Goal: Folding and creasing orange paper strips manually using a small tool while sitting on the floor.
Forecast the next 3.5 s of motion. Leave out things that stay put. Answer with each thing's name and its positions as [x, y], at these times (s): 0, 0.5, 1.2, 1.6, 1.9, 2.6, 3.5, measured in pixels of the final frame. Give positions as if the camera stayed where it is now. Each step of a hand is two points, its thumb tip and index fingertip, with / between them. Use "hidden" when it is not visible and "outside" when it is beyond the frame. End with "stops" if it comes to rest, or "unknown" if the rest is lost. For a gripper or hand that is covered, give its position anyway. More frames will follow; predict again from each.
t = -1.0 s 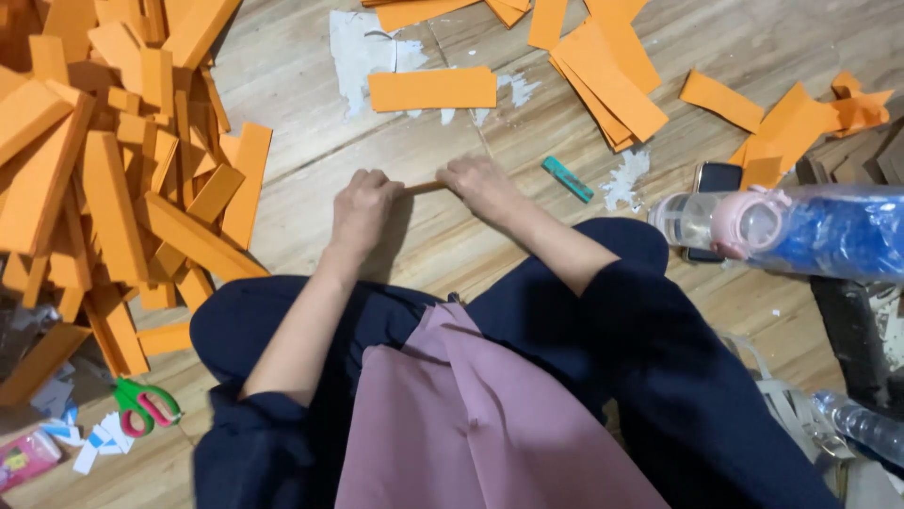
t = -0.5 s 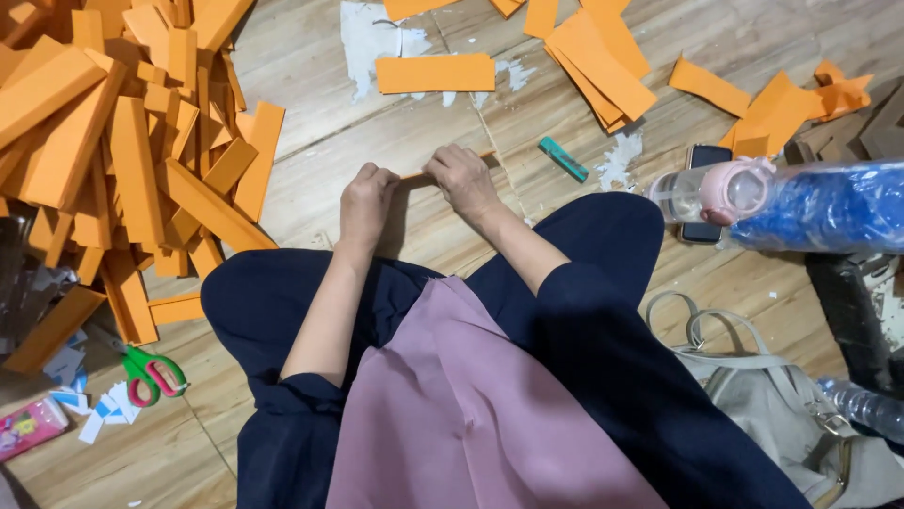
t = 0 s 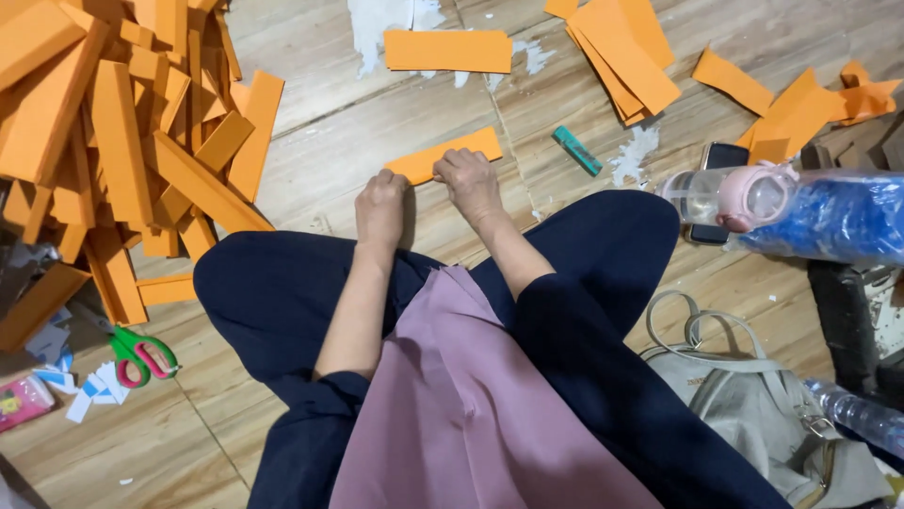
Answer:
orange paper strip: [442, 157] [440, 153] [437, 154] [423, 162] stops
left hand: [404, 187]/[403, 189] [399, 176]/[399, 178] [396, 180]/[383, 176] [429, 184]/[420, 174] [432, 175]/[425, 174] [431, 176]/[423, 176] [444, 172]/[421, 172]
right hand: [431, 171]/[441, 176] [429, 162]/[436, 164] [436, 164]/[442, 161] [427, 175]/[426, 172] [444, 166]/[449, 165] [464, 156]/[473, 158] [483, 150]/[491, 147]

